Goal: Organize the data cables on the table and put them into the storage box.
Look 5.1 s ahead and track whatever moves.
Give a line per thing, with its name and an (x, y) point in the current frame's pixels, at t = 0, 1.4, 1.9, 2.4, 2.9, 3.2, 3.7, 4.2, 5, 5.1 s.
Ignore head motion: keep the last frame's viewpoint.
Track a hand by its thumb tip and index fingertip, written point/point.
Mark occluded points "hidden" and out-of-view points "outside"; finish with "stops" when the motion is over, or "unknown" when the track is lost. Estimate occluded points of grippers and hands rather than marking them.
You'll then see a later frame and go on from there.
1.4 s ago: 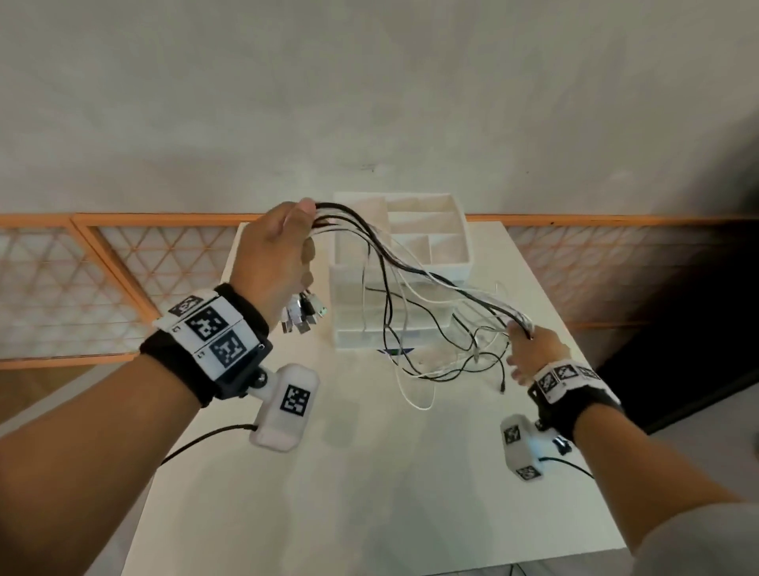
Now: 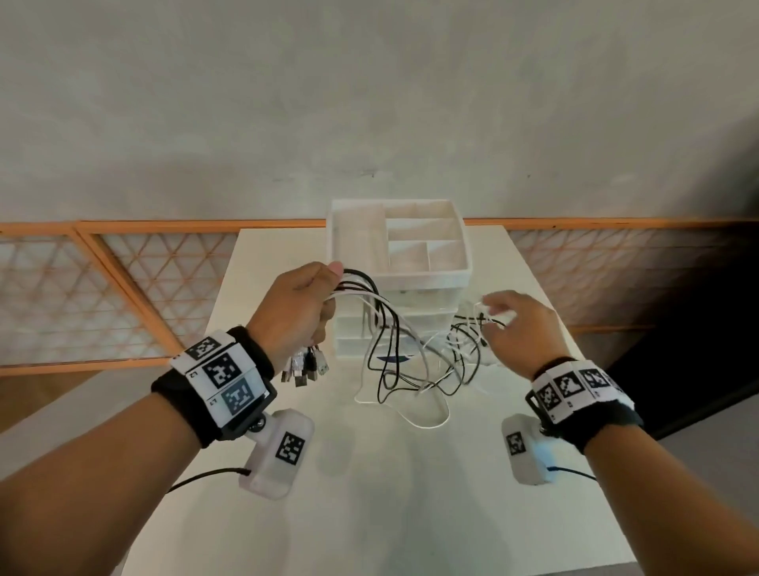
bundle of black and white data cables: (397, 333) (380, 330) (390, 348) (417, 322) (399, 306) (383, 292) (391, 314) (392, 310) (395, 324) (403, 335)
left hand: (338, 264)/(327, 299) (354, 306)/(345, 341) (347, 359)/(343, 399) (421, 312)/(408, 349) (368, 286)/(353, 317) (312, 242)/(311, 271) (329, 287)/(324, 316) (325, 271)/(311, 309) (323, 304)/(317, 334) (335, 328)/(325, 354)
right hand: (486, 325)/(482, 296) (398, 333)/(386, 324) (462, 332)/(431, 321) (441, 325)/(412, 321) (471, 325)/(458, 323) (491, 334)/(494, 351) (573, 224)/(548, 229) (534, 283)/(518, 290) (519, 244)/(568, 214) (498, 227)/(546, 193)

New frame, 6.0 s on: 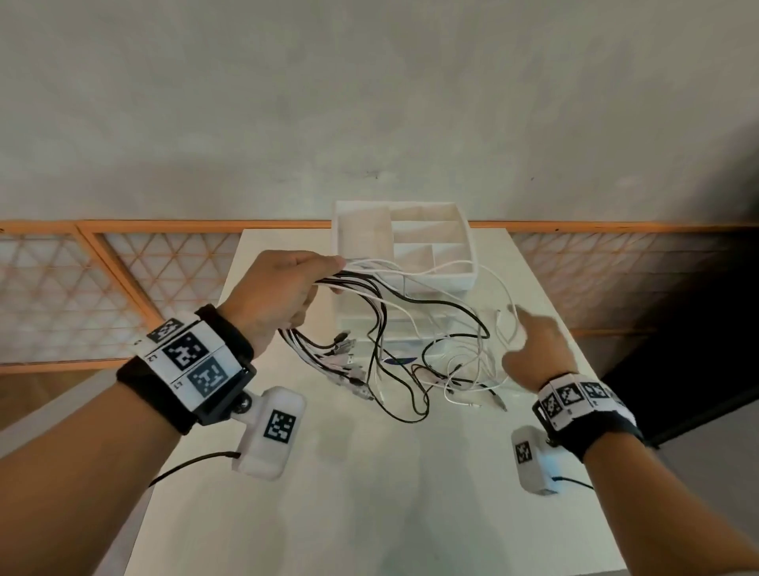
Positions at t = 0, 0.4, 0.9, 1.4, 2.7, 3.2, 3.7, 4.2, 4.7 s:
bundle of black and white data cables: (385, 303) (381, 308) (373, 291) (379, 267) (408, 321) (354, 279) (373, 302) (367, 314) (375, 315)
left hand: (344, 260)/(329, 291) (366, 265)/(347, 299) (321, 228)/(300, 253) (304, 204)/(281, 236) (373, 312)/(358, 323) (290, 213)/(287, 223) (333, 270)/(326, 287) (325, 273)/(321, 286) (336, 277)/(326, 295)
right hand: (512, 356)/(505, 306) (393, 302)/(389, 293) (441, 359)/(458, 385) (493, 340)/(501, 352) (499, 172)/(493, 116) (511, 374)/(493, 376) (499, 234)/(494, 220) (497, 272)/(484, 241) (515, 255)/(501, 241)

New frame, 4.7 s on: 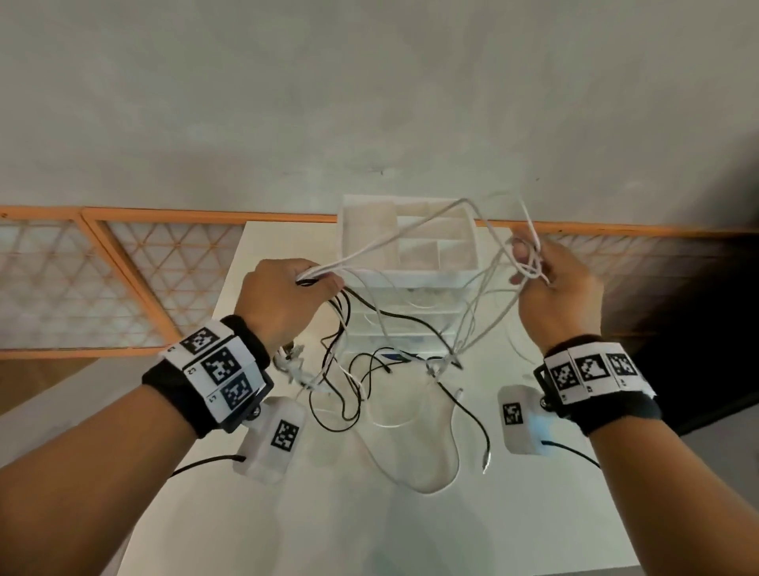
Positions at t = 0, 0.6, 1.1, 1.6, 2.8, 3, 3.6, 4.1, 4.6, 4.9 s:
bundle of black and white data cables: (379, 309) (444, 315) (377, 309) (354, 294) (404, 295) (409, 294) (401, 296) (412, 308) (440, 248) (433, 268)
left hand: (342, 270)/(332, 288) (425, 326)/(444, 292) (327, 290)/(304, 308) (330, 221)/(313, 241) (343, 236)/(316, 289) (330, 237)/(315, 287) (381, 253)/(364, 304) (335, 334)/(344, 385) (424, 214)/(410, 269) (402, 225)/(380, 275)
right hand: (521, 252)/(508, 238) (479, 179)/(456, 166) (541, 261)/(568, 213) (507, 335)/(510, 292) (509, 324)/(509, 342) (536, 311)/(536, 299) (408, 304)/(406, 306) (454, 252)/(470, 276) (439, 267)/(468, 267) (451, 310)/(460, 317)

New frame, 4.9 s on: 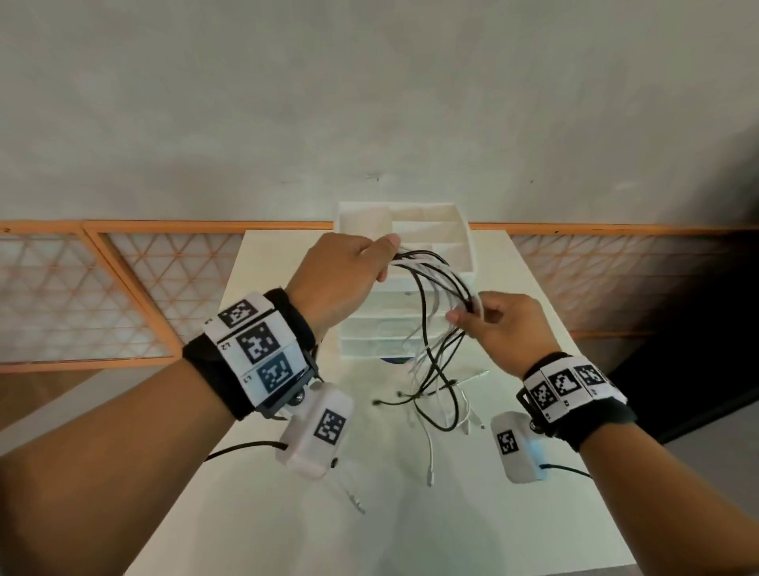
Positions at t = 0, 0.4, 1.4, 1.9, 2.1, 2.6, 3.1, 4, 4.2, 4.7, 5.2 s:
bundle of black and white data cables: (427, 271) (409, 257) (403, 263) (392, 251) (390, 267) (405, 275) (409, 261) (449, 282) (457, 224) (434, 311) (441, 380)
left hand: (395, 230)/(375, 280) (375, 205)/(361, 255) (353, 200)/(343, 252) (342, 205)/(332, 251) (362, 215)/(348, 260) (381, 225)/(358, 271) (383, 220)/(368, 270) (369, 308)/(354, 352) (367, 263)/(358, 308) (353, 290)/(349, 322) (390, 362)/(383, 370)
right hand: (447, 312)/(456, 318) (455, 352)/(476, 360) (481, 367)/(488, 379) (508, 347)/(526, 313) (488, 345)/(492, 296) (439, 346)/(458, 362) (482, 319)/(500, 310) (543, 237)/(540, 249) (535, 143)/(536, 153) (507, 314)/(502, 303) (453, 381)/(446, 335)

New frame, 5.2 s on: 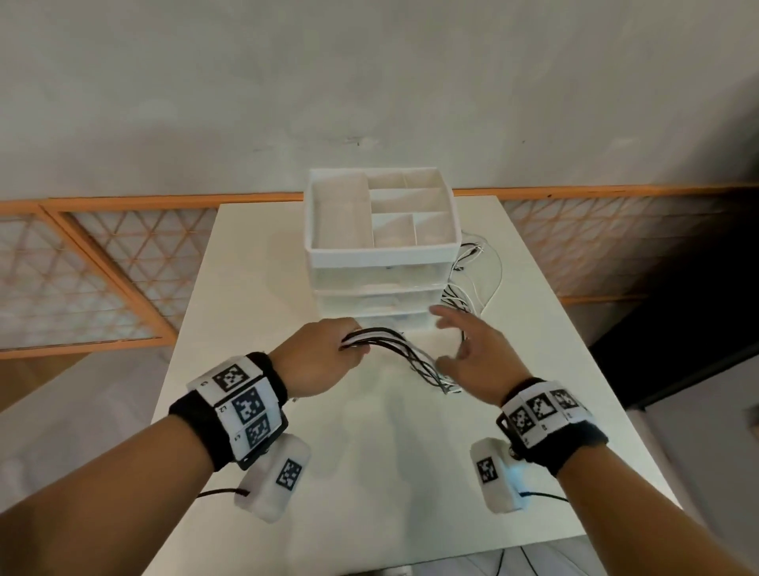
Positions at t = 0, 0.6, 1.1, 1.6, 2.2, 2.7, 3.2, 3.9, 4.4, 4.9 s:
bundle of black and white data cables: (421, 360) (448, 396) (390, 384) (385, 371) (381, 369) (366, 360) (380, 363) (368, 340) (362, 280) (353, 292)
left hand: (366, 344)/(360, 351) (355, 415)/(343, 427) (320, 318)/(353, 364) (312, 296)/(360, 350) (338, 320)/(360, 361) (336, 322)/(357, 344) (344, 333)/(330, 344) (354, 300)/(326, 358) (272, 252)/(297, 302) (282, 240)/(295, 303)
right hand: (435, 359)/(428, 311) (351, 424)/(336, 389) (355, 392)/(348, 366) (353, 372)/(353, 353) (346, 374)/(356, 355) (346, 363)/(348, 350) (361, 377)/(401, 392) (386, 342)/(380, 350) (419, 321)/(408, 337) (396, 316)/(399, 362)

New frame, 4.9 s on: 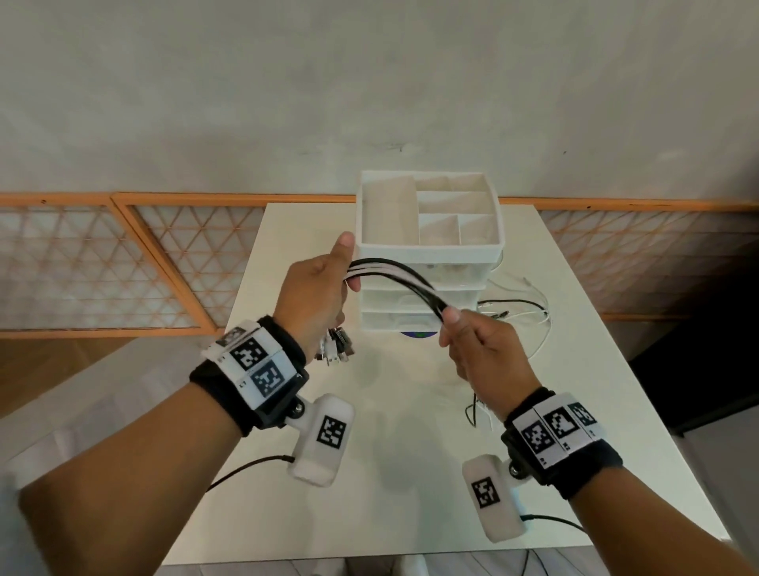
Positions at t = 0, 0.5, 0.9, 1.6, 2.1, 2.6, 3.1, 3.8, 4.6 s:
bundle of black and white data cables: (409, 279) (389, 292) (403, 318) (387, 281) (385, 279) (410, 340) (369, 282) (366, 284) (405, 318)
left hand: (349, 229)/(356, 287) (433, 292)/(415, 322) (418, 331)/(421, 336) (433, 272)/(414, 302) (435, 273)/(413, 311) (429, 372)/(399, 376) (393, 266)/(386, 303) (404, 271)/(401, 294) (441, 312)/(413, 346)
right hand: (449, 304)/(447, 348) (395, 338)/(390, 350) (414, 291)/(381, 259) (364, 360)/(379, 359) (392, 361)/(409, 375) (470, 331)/(471, 335) (445, 288)/(433, 293) (384, 339)/(401, 312) (431, 342)/(435, 355)

